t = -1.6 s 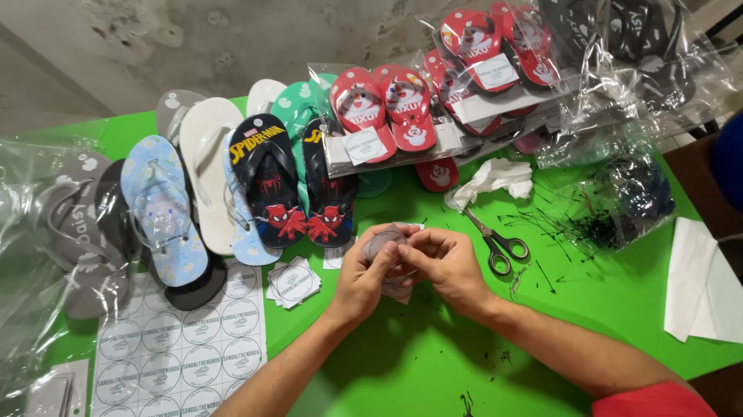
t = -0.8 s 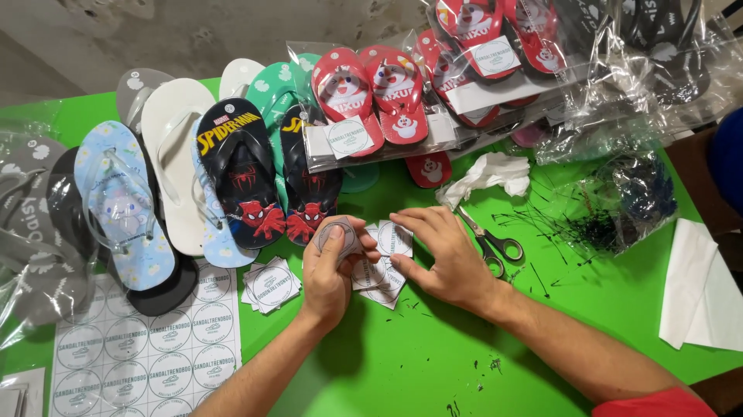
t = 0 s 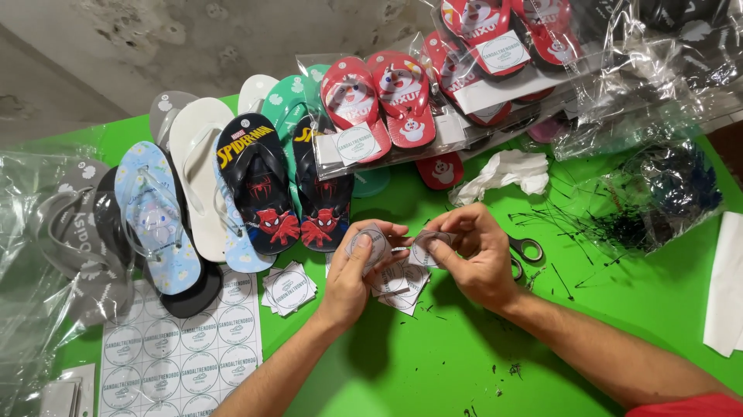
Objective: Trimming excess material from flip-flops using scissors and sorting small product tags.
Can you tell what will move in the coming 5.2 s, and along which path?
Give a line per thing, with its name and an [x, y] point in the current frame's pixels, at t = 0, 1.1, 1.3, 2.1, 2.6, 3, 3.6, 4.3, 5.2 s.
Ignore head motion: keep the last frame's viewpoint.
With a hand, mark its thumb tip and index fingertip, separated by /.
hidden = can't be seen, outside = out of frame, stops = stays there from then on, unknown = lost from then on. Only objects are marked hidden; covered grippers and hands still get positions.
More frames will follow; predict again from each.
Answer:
stack of white paper tags: [368, 247] [374, 252] [379, 258] [355, 250] [341, 248] [346, 250] [354, 252] [380, 257] [359, 247]
white paper tag: [428, 249] [377, 248] hidden hidden hidden hidden hidden hidden hidden
white paper tag: hidden hidden hidden [397, 256] [390, 261] [407, 276] [407, 274] [383, 255] hidden
left hand: [364, 236]/[388, 226] [368, 235]/[396, 227] [388, 248]/[405, 227] [324, 234]/[366, 209] [300, 238]/[353, 216] [308, 238]/[361, 220] [319, 236]/[357, 233] [355, 239]/[392, 236] [347, 232]/[371, 222]
right hand: [428, 238]/[443, 226] [400, 275]/[385, 242] [396, 285]/[385, 253] [396, 276]/[393, 257] [391, 288]/[389, 280] [395, 287]/[388, 261] [407, 272]/[409, 270] [408, 267]/[394, 252] [403, 268]/[400, 254]

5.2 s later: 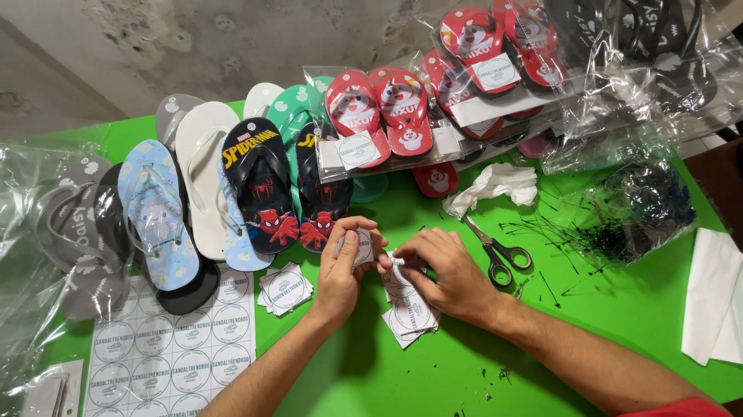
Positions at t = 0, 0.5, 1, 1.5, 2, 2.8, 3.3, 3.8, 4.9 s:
stack of white paper tags: [359, 248] [360, 248] [359, 249] [366, 251] [386, 257] [356, 250] [356, 249] [354, 249] [374, 248]
white paper tag: [398, 268] [409, 265] [403, 262] [413, 260] [389, 252] hidden hidden hidden hidden
white paper tag: hidden hidden hidden hidden hidden [397, 274] [399, 260] [407, 234] [381, 243]
left hand: [348, 233]/[372, 224] [347, 232]/[371, 227] [347, 231]/[370, 227] [359, 235]/[383, 232] [392, 254]/[409, 236] [363, 239]/[374, 234] [361, 238]/[373, 234] [362, 238]/[368, 233] [362, 239]/[380, 216]
right hand: [401, 270]/[398, 256] [400, 272]/[400, 246] [401, 259]/[400, 250] [420, 260]/[421, 239] [417, 265]/[399, 258] [407, 268]/[399, 254] [400, 270]/[393, 250] [412, 259]/[412, 239] [415, 269]/[400, 240]

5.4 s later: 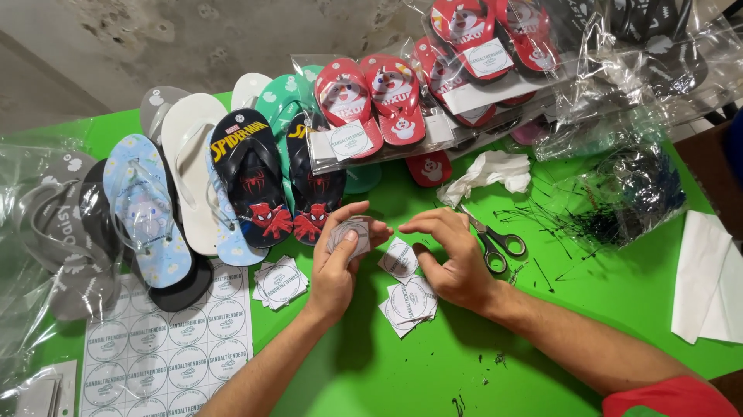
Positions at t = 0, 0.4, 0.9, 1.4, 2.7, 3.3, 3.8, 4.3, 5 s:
stack of white paper tags: [351, 237] [347, 238] [345, 238] [372, 247] [350, 244] [349, 244] [349, 248] [359, 251] [374, 256]
white paper tag: [398, 259] [400, 258] [410, 240] [391, 251] hidden hidden hidden hidden hidden
white paper tag: [412, 300] [412, 300] [412, 300] [412, 300] [414, 290] [406, 280] [393, 263] [411, 236] [396, 230]
left hand: [352, 230]/[363, 206] [335, 226]/[359, 213] [337, 226]/[362, 215] [361, 237]/[382, 229] [340, 227]/[364, 221] [338, 225]/[363, 221] [335, 227]/[363, 220] [353, 232]/[376, 224] [372, 240]/[405, 232]
right hand: [418, 243]/[404, 228] [397, 264]/[388, 239] [405, 245]/[410, 226] [407, 257]/[395, 241] [396, 303]/[392, 281] [386, 295]/[382, 272] [390, 267]/[386, 260] [424, 233]/[425, 228] [396, 257]/[391, 232]

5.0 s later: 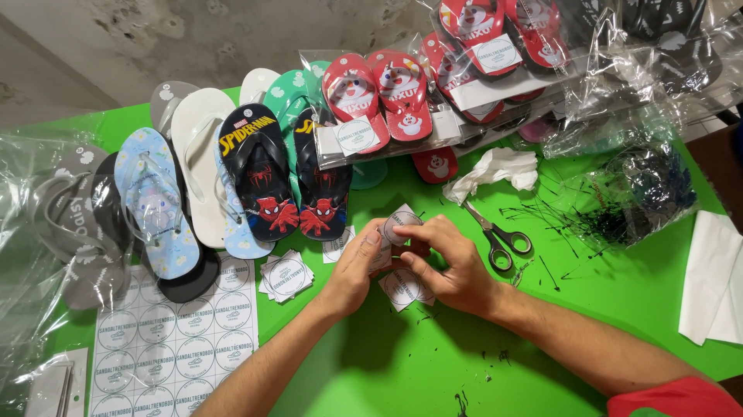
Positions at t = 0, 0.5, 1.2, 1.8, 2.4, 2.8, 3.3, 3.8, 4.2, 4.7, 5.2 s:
stack of white paper tags: [378, 250] [381, 250] [395, 254] [365, 239] [349, 235] [349, 239] [364, 239] [396, 249] [401, 250] [390, 255] [390, 267]
white paper tag: [401, 225] [411, 237] [399, 250] hidden hidden hidden hidden hidden hidden hidden hidden
white paper tag: [399, 290] [399, 290] [399, 290] [399, 290] [399, 290] [395, 260] [414, 248] [412, 255] [403, 247] hidden hidden
left hand: [376, 234]/[410, 228] [374, 229]/[407, 229] [400, 246]/[419, 233] [374, 240]/[387, 209] [363, 235]/[365, 222] [350, 223]/[363, 217] [368, 223]/[383, 220] [399, 243]/[422, 233] [400, 252]/[425, 236] [393, 248]/[413, 218] [382, 245]/[406, 222]
right hand: [400, 252]/[395, 226] [426, 236]/[418, 231] [407, 252]/[410, 238] [406, 241]/[405, 245] [396, 280]/[392, 273] [403, 247]/[400, 246] [418, 235]/[408, 229] [403, 264]/[412, 244] [406, 251]/[411, 237] [390, 280]/[391, 251] [391, 279]/[391, 265]

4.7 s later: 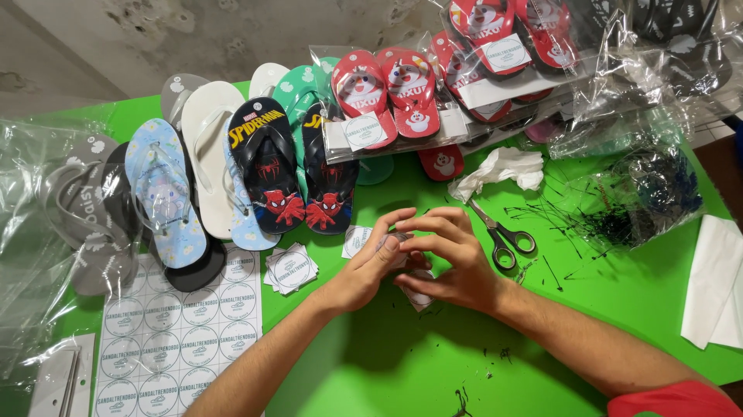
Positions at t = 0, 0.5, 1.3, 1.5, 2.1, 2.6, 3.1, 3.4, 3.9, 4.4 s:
stack of white paper tags: [396, 250] [396, 262] [355, 233] [357, 232] [366, 238] [372, 238] [401, 250] [400, 256] stops
white paper tag: [418, 293] [418, 293] [406, 279] [408, 267] [415, 250] [409, 245] [405, 248] hidden hidden hidden
left hand: [400, 243]/[419, 214] [388, 241]/[412, 219] [336, 210]/[363, 195] [341, 210]/[369, 198] [356, 213]/[380, 208] [363, 216]/[389, 214] [406, 249]/[427, 238] [413, 258]/[432, 244] [400, 245]/[432, 237] [402, 247]/[421, 227]
right hand: [395, 275]/[397, 246] [396, 274]/[397, 260] [400, 281]/[385, 275] [399, 271]/[386, 259] [406, 255]/[410, 234] [410, 248]/[420, 225] [402, 260]/[406, 249] [412, 249]/[418, 253] [397, 281]/[403, 263] [398, 273]/[407, 268]

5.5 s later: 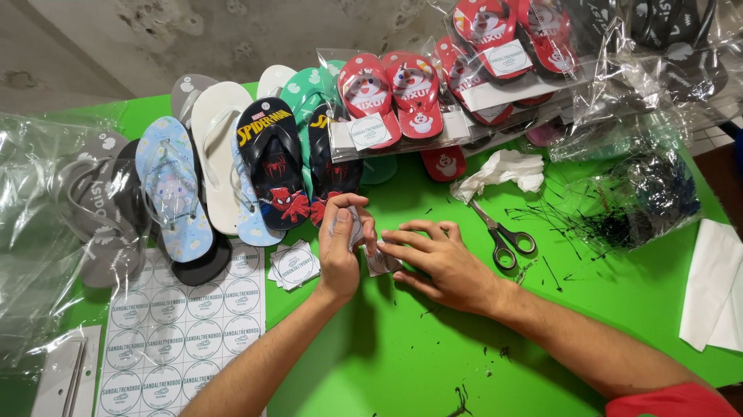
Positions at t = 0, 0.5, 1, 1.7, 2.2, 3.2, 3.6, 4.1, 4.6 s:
stack of white paper tags: [352, 227] [352, 226] [367, 228] [363, 227] [377, 231] [407, 256] [403, 258] stops
white paper tag: [382, 258] [388, 260] [407, 245] [424, 244] [417, 243] [411, 250] hidden hidden hidden
left hand: [342, 211]/[363, 201] [346, 211]/[365, 203] [389, 223]/[391, 214] [399, 227]/[383, 207] [376, 218]/[396, 212] [399, 239]/[439, 242] [397, 236]/[430, 242] [392, 231]/[417, 224] [397, 229]/[419, 221]
right hand: [392, 274]/[379, 248] [401, 262]/[391, 255] [407, 250]/[404, 234] [423, 236]/[410, 224] [424, 234]/[424, 224] [417, 239]/[416, 233] [407, 248]/[411, 230] [401, 264]/[403, 246] [395, 275]/[401, 256]

